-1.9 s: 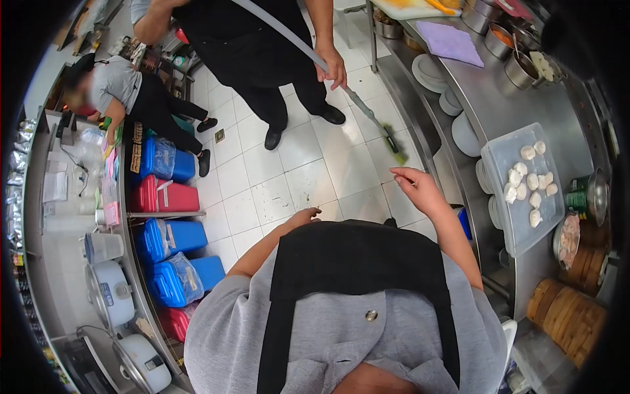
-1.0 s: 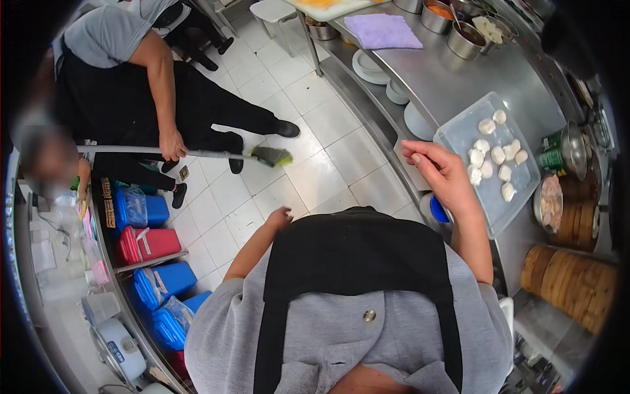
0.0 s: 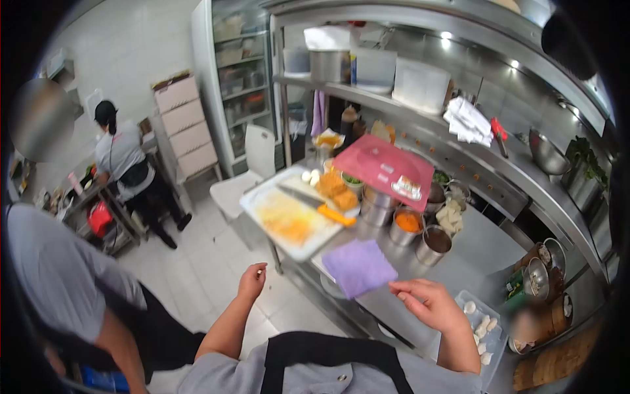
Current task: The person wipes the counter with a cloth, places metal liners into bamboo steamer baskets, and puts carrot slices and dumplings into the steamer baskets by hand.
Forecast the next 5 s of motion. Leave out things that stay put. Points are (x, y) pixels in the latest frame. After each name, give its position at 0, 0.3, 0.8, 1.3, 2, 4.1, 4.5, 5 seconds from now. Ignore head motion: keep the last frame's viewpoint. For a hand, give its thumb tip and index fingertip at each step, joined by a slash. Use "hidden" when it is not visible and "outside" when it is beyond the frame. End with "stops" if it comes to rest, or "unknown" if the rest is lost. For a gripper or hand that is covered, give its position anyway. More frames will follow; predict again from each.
white plastic chair: (246, 175) (246, 175) (246, 175) (246, 175) (246, 175) hidden (187, 158) hidden
left hand: (264, 268)/(265, 263) (241, 164)/(243, 157) (273, 45)/(275, 25) (268, 13)/(264, 1) (197, 71)/(200, 65) unknown
right hand: (403, 294)/(393, 282) (393, 251)/(377, 228) (332, 82)/(324, 36) (293, 10)/outside (248, 16)/(255, 0) unknown

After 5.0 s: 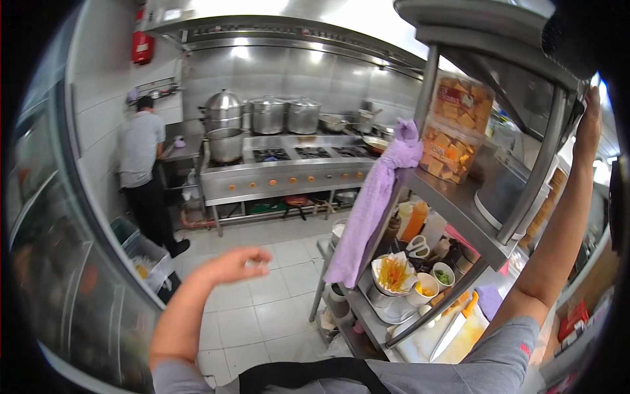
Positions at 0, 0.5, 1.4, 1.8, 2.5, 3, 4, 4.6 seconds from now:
stack of bamboo steamer baskets: (462, 26) (462, 26) (462, 26) (462, 26) (462, 26) (462, 26) hidden outside
left hand: (266, 272)/(267, 259) (382, 104)/(384, 100) (440, 41)/(444, 39) (448, 40)/(459, 41) (465, 21)/(467, 26) (435, 6)/(466, 24) outside outside

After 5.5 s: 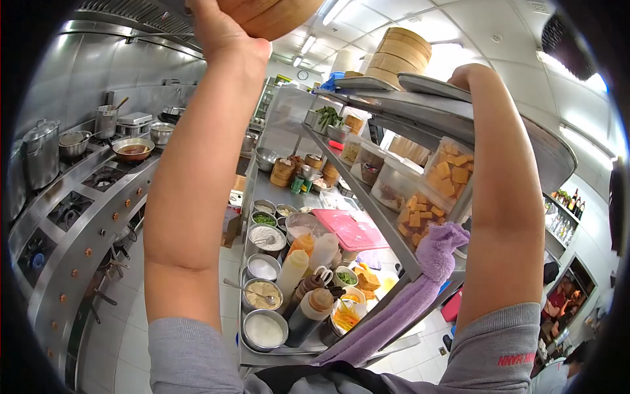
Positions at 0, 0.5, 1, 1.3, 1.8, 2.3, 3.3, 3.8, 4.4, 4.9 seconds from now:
large oval metal tray: (482, 106) (482, 106) (482, 106) (482, 106) (482, 106) (482, 106) (482, 106) (482, 106) (487, 98) (498, 103)
stack of bamboo steamer baskets: (268, 14) (273, 18) (315, 50) (377, 332) (458, 289) (465, 322) (413, 304) (428, 305) (426, 310) (426, 310)
single bamboo steamer basket: hidden (480, 35) (549, 164) (558, 210) (509, 261) (461, 280) (399, 281) stops
left hand: outside outside (496, 200)/(396, 54) (483, 392)/(444, 344) (488, 324)/(475, 295) (460, 309)/(462, 309) (417, 303)/(406, 302) (445, 314)/(431, 303) (556, 174)/(566, 149) (540, 149)/(545, 125)
right hand: (445, 85)/(452, 68) (478, 30)/(475, 8) (569, 147)/(572, 132) (552, 220)/(555, 210) (504, 276)/(508, 266) (460, 295)/(463, 289) (432, 286)/(422, 285) (432, 297)/(423, 292) (552, 190)/(539, 170) (541, 137)/(534, 120)

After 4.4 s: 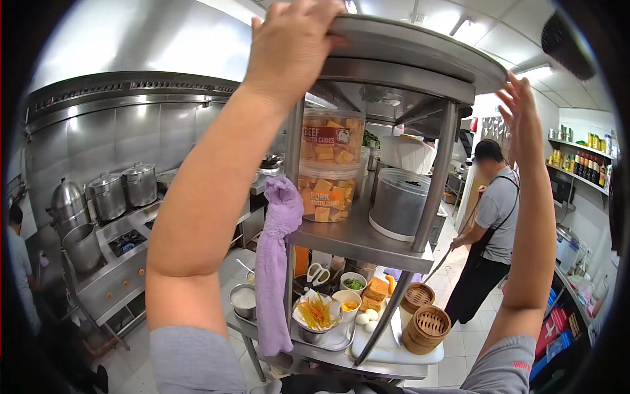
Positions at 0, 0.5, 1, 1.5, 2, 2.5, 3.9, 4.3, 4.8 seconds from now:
large oval metal tray: (404, 44) (373, 42) (390, 41) (390, 41) (390, 41) hidden hidden hidden hidden
stack of bamboo steamer baskets: hidden hidden hidden (436, 22) (491, 58) (522, 233) (438, 309) stops
left hand: (356, 40)/(337, 3) (307, 49)/(288, 30) (376, 24)/(346, 14) (397, 8)/outside outside (413, 365)/(432, 353) (427, 311)/(417, 309) (433, 309)/(420, 307) (425, 331)/(412, 322)
right hand: (524, 79)/(506, 75) (440, 24)/(437, 17) (431, 55)/(428, 50) (441, 29)/(446, 27) (513, 61)/(532, 61) (528, 231)/(548, 220) (435, 328)/(466, 303) (444, 328)/(465, 304) (452, 327)/(460, 309)

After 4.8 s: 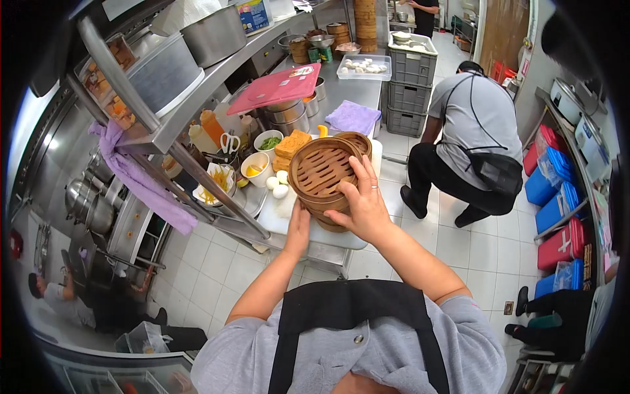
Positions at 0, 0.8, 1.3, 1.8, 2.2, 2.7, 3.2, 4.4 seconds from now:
stack of bamboo steamer baskets: (333, 220) (326, 217) (337, 216) (344, 208) (342, 214) (359, 196) stops
stack of bamboo steamer baskets: (326, 177) (322, 174) (331, 167) (336, 165) (329, 171) (325, 172) (329, 167) (274, 167)
left hand: (304, 208)/(305, 192) (339, 233)/(308, 206) (338, 231)/(317, 206) (342, 229)/(326, 198) (337, 232)/(313, 208) (297, 207)/(286, 186) (298, 174)/(302, 161) (245, 185)/(248, 164)
right hand: (331, 211)/(340, 184) (334, 207)/(342, 184) (362, 196)/(337, 181) (362, 194)/(337, 179) (358, 200)/(342, 171) (375, 148)/(364, 134) (361, 172)/(351, 149) (356, 190)/(348, 178)

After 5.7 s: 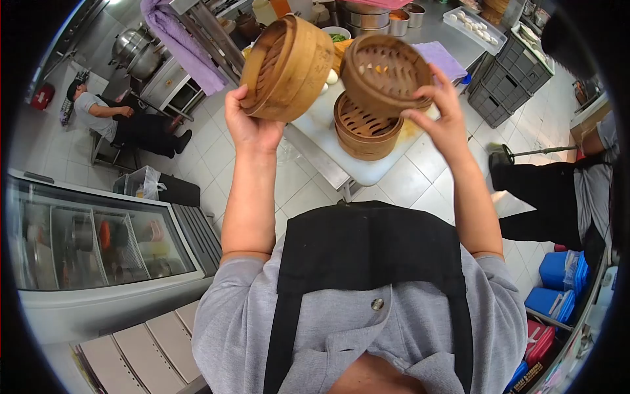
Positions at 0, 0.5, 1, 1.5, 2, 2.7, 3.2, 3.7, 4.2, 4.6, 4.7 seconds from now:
single bamboo steamer basket: (387, 76) (421, 82) (423, 83) (423, 83) (416, 84) hidden hidden hidden hidden hidden hidden
stack of bamboo steamer baskets: (286, 69) (366, 89) (367, 71) (358, 88) (358, 95) (353, 93) (354, 89) (353, 92) (357, 83) stops
left hand: (243, 84)/(263, 61) (325, 78)/(339, 72) (313, 51)/(353, 55) (310, 78)/(338, 79) (311, 90)/(330, 88) (305, 84)/(319, 81) (312, 91)/(326, 83) (294, 98)/(321, 87) unknown
right hand: (407, 109)/(418, 91) (420, 104)/(423, 78) unknown

